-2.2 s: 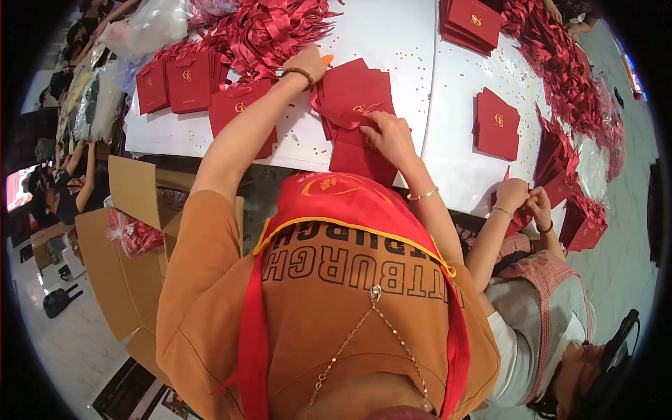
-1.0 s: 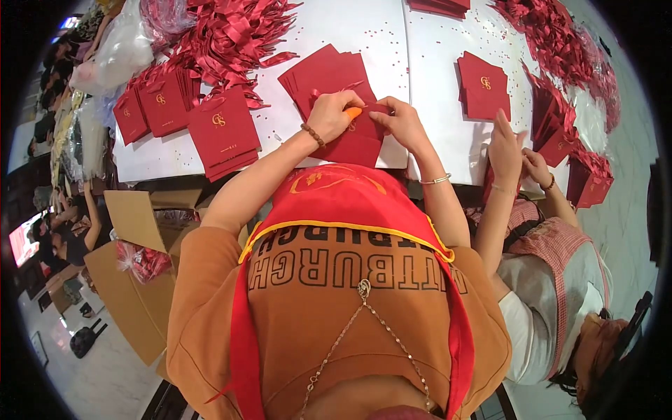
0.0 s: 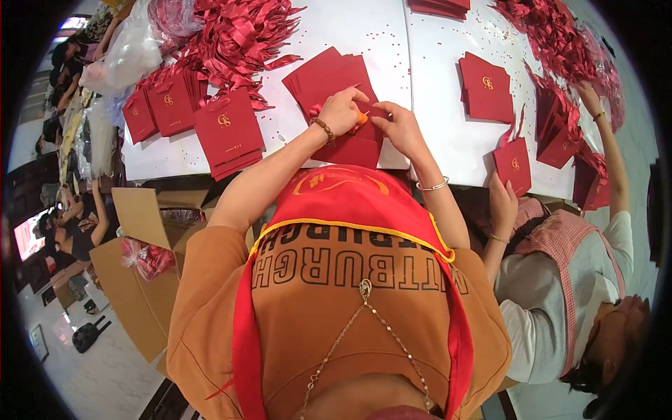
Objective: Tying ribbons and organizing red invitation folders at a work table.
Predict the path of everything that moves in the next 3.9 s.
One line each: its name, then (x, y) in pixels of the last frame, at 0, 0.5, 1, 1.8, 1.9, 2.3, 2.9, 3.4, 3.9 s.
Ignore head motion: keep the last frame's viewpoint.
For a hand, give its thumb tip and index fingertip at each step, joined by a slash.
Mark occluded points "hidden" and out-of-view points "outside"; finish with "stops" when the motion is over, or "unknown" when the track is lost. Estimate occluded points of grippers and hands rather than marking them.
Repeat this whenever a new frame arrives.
red satin ribbon: (320, 107) (325, 104) (324, 105) (324, 104) (325, 104) (332, 120) (348, 137) (335, 103) (346, 133)
left hand: (362, 116)/(363, 104) (362, 118)/(362, 109) (363, 119)/(363, 110) (371, 116)/(366, 106) (370, 112)/(367, 106) (344, 83)/(349, 79) (331, 153)/(327, 150) (358, 125)/(350, 122) (333, 86)/(333, 79)
right hand: (374, 119)/(375, 108) (376, 120)/(377, 113) (376, 121)/(376, 111) (377, 122)/(377, 112) (377, 122)/(376, 112) (370, 125)/(370, 113) (372, 121)/(373, 111) (369, 123)/(369, 112) (367, 128)/(364, 117)

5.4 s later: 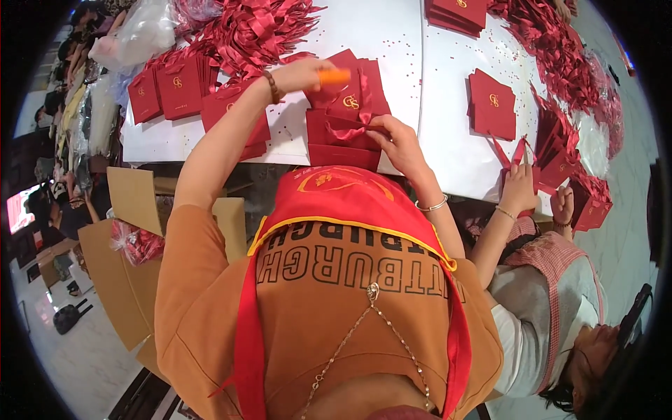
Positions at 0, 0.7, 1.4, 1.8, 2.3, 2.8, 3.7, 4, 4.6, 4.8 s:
red paper gift bag with gold logo: (342, 142) (333, 129) (342, 136) (352, 144) (353, 143) (337, 130) (364, 134) (360, 131) (361, 139) (364, 140)
red satin ribbon: (349, 128) (352, 115) (359, 109) (363, 104) (364, 109) (352, 110) (395, 91) (395, 87) (403, 96) (406, 98)
red satin ribbon: hidden hidden hidden hidden hidden hidden hidden (304, 59) (312, 75) (313, 76)
left hand: (341, 75)/(338, 81) (329, 44)/(339, 52) (328, 95)/(329, 85) (355, 126)/(360, 113) (348, 128)/(351, 122) (334, 64)/(341, 51) (317, 72)/(318, 64) (304, 56)/(303, 54) (341, 108)/(347, 105) (348, 112)/(350, 110)
right hand: (371, 134)/(372, 125) (370, 136)/(370, 127) (375, 125)/(377, 118) (372, 130)/(375, 122) (370, 129)/(371, 121) (372, 134)/(372, 124) (408, 109)/(409, 109) (378, 106)/(379, 104) (365, 113)/(368, 104) (363, 116)/(366, 108)

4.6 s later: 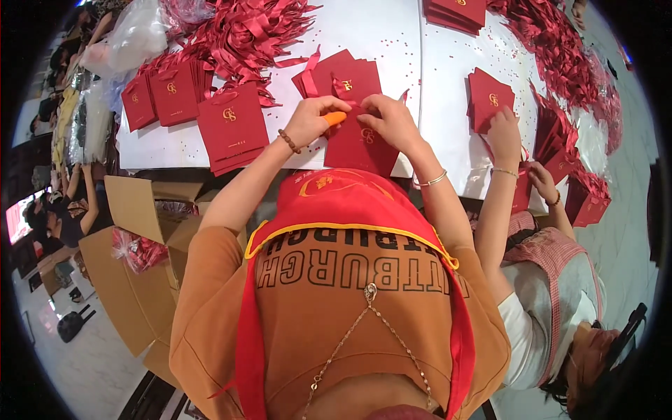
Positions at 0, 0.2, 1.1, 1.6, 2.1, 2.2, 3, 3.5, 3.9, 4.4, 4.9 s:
red satin ribbon: (311, 78) (312, 79) (310, 82) (307, 79) (317, 115) (316, 113) (334, 108) (355, 108) (338, 96) stops
left hand: (341, 111)/(347, 109) (348, 114)/(350, 112) (355, 115)/(357, 109) (359, 118)/(352, 108) (345, 116)/(344, 118) (351, 113)/(349, 113) (297, 97)/(291, 92) (346, 104)/(366, 93) (365, 113)/(374, 107) (374, 118)/(373, 112) (372, 118)/(371, 113)
right hand: (366, 115)/(368, 106) (364, 118)/(366, 109) (364, 123)/(360, 111) (363, 122)/(363, 112) (355, 131)/(358, 125) (354, 132)/(356, 127) (363, 109)/(368, 101) (363, 121)/(367, 107) (390, 131)/(397, 120) (382, 122)/(383, 115) (379, 123)/(380, 113)

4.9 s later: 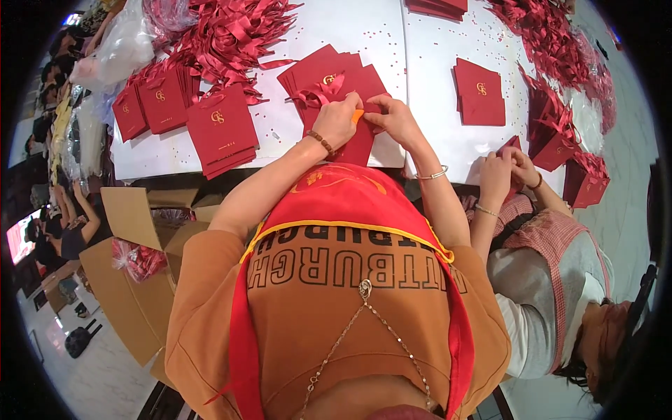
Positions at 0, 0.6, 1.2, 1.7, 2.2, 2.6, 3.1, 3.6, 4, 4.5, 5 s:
red paper gift bag with gold logo: (348, 139) (345, 138) (342, 137) (340, 139) (342, 141) (341, 144) (341, 143) (337, 142) (335, 140) (330, 141) (325, 136)
red satin ribbon: (319, 94) (319, 94) (315, 96) (317, 96) (320, 95) (317, 98) (317, 98) (324, 98) (342, 121) (327, 125) (328, 103)
left hand: (359, 111)/(357, 106) (349, 114)/(353, 106) (352, 112)/(357, 101) (356, 112)/(357, 110) (358, 115)/(362, 104) (350, 115)/(352, 101) (349, 119)/(357, 105) (355, 114)/(351, 106) (349, 107)/(349, 102) (348, 113)/(340, 116) (322, 45)/(321, 55)
right hand: (366, 115)/(367, 105) (367, 115)/(366, 106) (365, 118)/(363, 106) (367, 120)/(367, 112) (369, 120)/(367, 110) (366, 121)/(365, 109) (366, 120)/(365, 110) (364, 125)/(361, 112) (360, 124)/(364, 112) (351, 126)/(355, 115) (353, 133)/(351, 118)

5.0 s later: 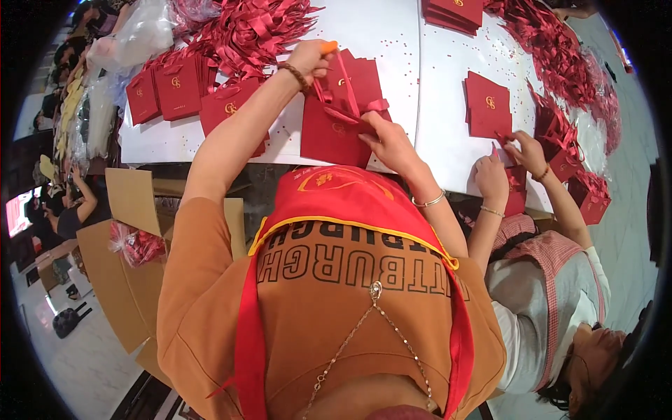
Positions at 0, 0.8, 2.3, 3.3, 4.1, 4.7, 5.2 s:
red paper gift bag with gold logo: (337, 134) (299, 139) (234, 122) (230, 117) stops
red paper gift bag with gold logo: (360, 86) (360, 86) (360, 86) (338, 98) (346, 119) stops
red satin ribbon: (341, 105) (305, 103) (238, 91) (227, 95) stops
red satin ribbon: hidden hidden hidden (297, 73) (299, 92) stops
left hand: (339, 48)/(338, 58) (288, 109)/(293, 100) (231, 105)/(215, 101) (314, 67)/(317, 63) (339, 113)/(341, 111) (343, 114)/(343, 113) (343, 109)/(344, 106)
right hand: (363, 136)/(363, 121) (331, 110)/(332, 99) (258, 113)/(266, 84) (341, 115)/(345, 86) (354, 123)/(363, 103) (358, 112)/(360, 105) (354, 116)/(355, 105)

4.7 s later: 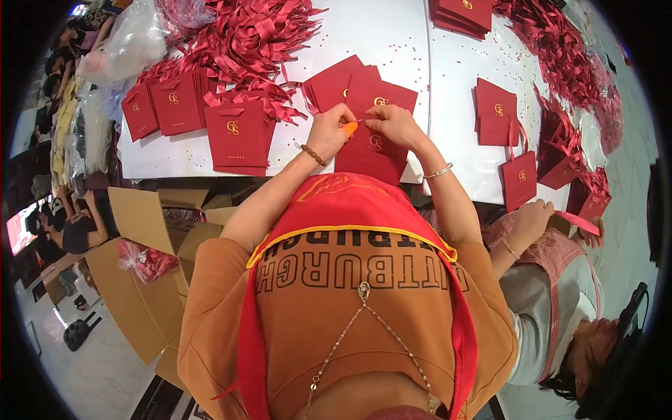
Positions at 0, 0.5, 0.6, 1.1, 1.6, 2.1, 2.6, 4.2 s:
red satin ribbon: (309, 103) (310, 106) (310, 106) (310, 105) (311, 105) (311, 106) (312, 106) (322, 113)
left hand: (354, 124)/(353, 123) (354, 120)/(355, 116) (352, 120)/(354, 116) (352, 120)/(353, 116) (359, 126)/(358, 119) (354, 122)/(356, 113) (355, 124)/(354, 111) (312, 66)/(301, 67)

